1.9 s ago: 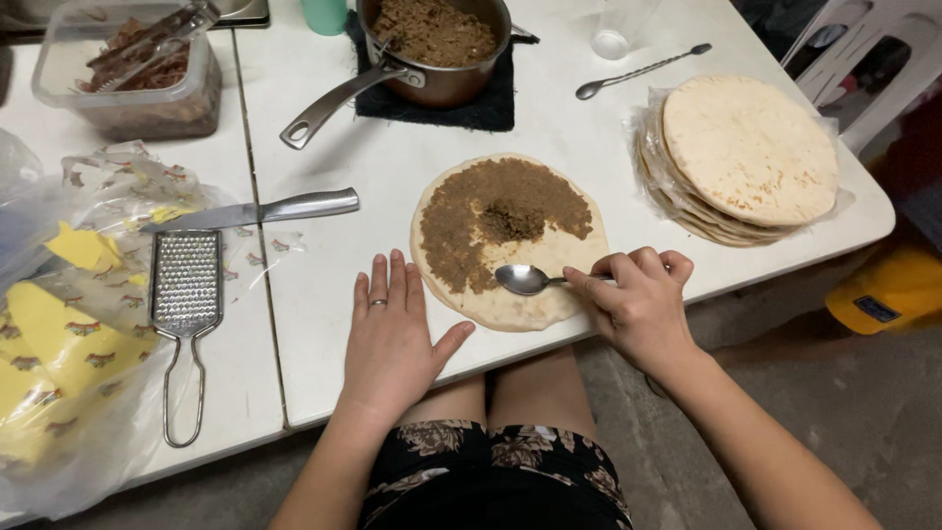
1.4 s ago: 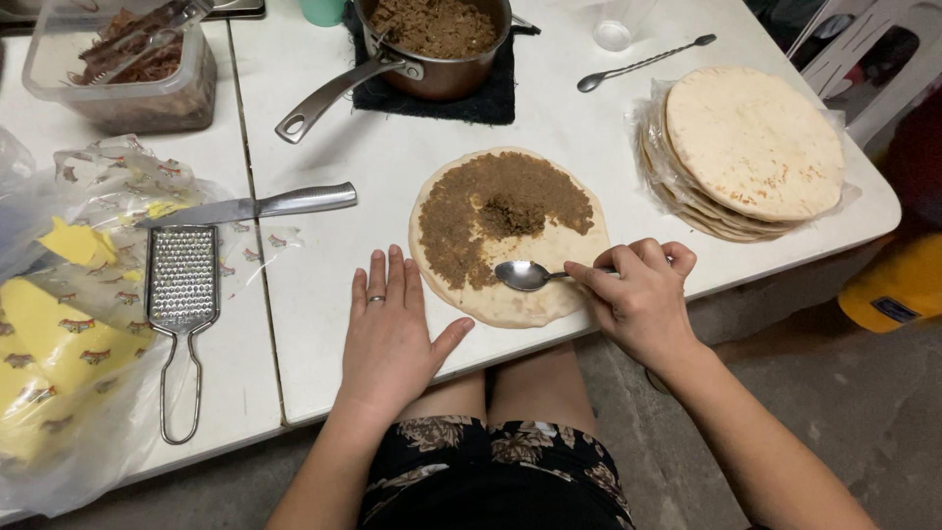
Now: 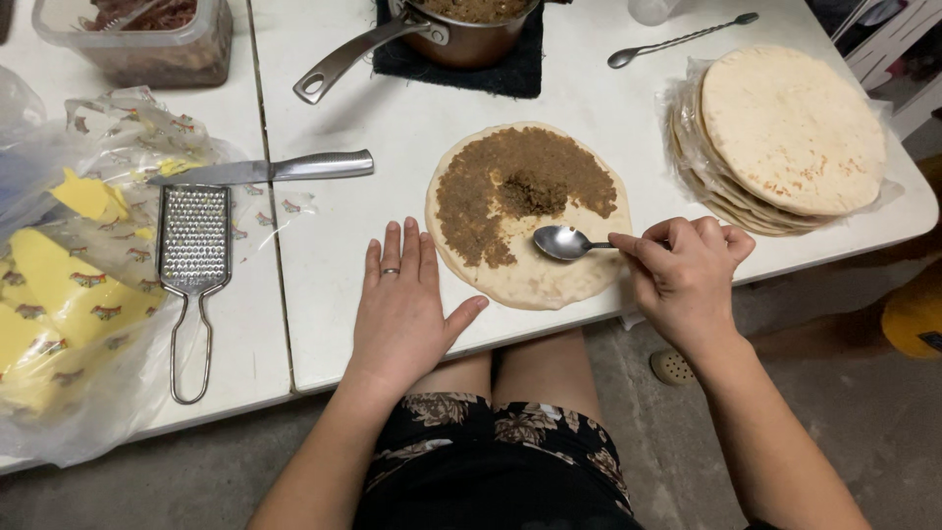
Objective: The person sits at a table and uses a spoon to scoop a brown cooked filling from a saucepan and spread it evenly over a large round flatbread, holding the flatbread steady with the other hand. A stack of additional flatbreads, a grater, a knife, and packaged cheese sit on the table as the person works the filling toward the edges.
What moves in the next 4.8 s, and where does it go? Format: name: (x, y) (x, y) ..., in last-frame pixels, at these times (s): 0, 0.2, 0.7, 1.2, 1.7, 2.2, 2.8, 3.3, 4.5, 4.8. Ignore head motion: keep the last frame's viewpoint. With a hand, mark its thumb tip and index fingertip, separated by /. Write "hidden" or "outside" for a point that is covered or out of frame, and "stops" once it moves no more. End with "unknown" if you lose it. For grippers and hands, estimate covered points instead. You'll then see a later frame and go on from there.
metal tablespoon: (580, 244) (584, 240) (574, 234) (537, 251) (530, 276) (520, 257) (532, 271) (545, 252) (510, 235) (544, 225)
right hand: (631, 255)/(614, 241) (635, 253)/(621, 241) (624, 246)/(617, 234) (587, 261)/(578, 250) (567, 286)/(566, 272) (561, 264)/(552, 252) (572, 267)/(566, 255) (580, 260)/(573, 244) (559, 241)/(543, 228) (594, 234)/(575, 221)

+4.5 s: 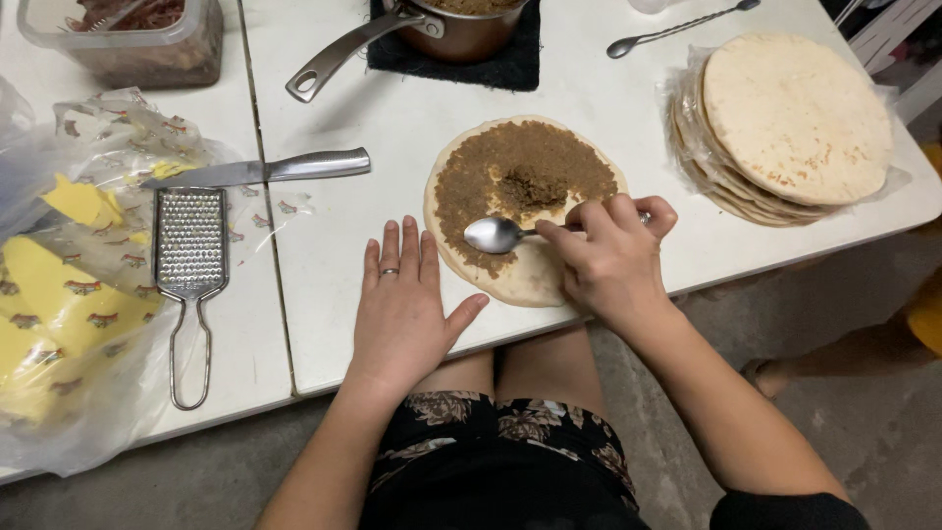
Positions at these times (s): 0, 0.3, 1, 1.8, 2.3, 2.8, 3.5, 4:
metal tablespoon: (512, 234) (547, 224) (591, 238) (570, 219) (553, 263) (539, 253) (550, 269) (542, 263)
right hand: (562, 239)/(545, 226) (598, 232)/(578, 219) (643, 244)/(635, 234) (617, 218)/(610, 209) (587, 266)/(589, 257) (588, 262)/(576, 251) (578, 267)/(581, 260) (574, 266)/(571, 249)

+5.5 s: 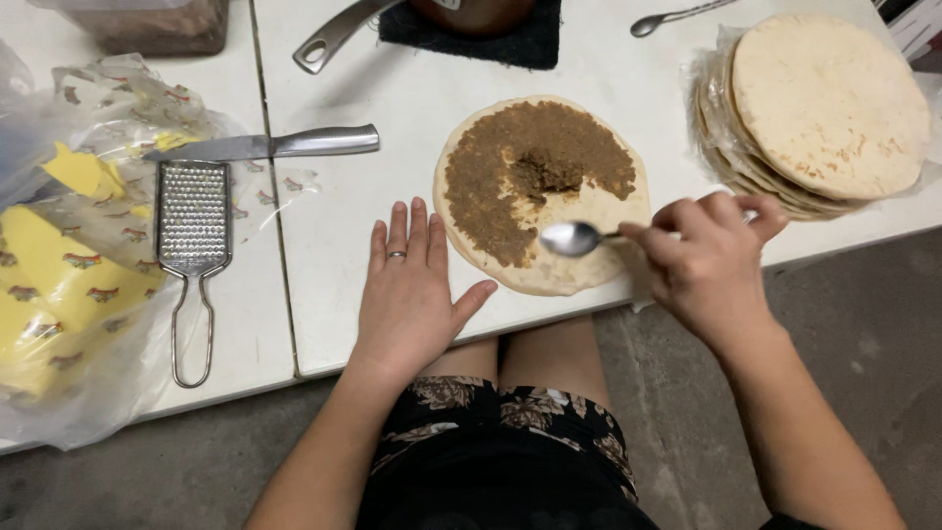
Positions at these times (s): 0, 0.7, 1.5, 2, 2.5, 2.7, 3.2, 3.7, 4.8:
metal tablespoon: (589, 237) (528, 239) (584, 222) (550, 236) (537, 228) (548, 214) (633, 163) (652, 138) (676, 194)
right hand: (626, 235)/(629, 233) (575, 241)/(570, 234) (625, 227)/(623, 221) (581, 231)/(591, 235) (569, 217)/(575, 218) (587, 195)/(590, 202) (665, 186)/(661, 173) (668, 174)/(665, 162) (684, 230)/(683, 215)

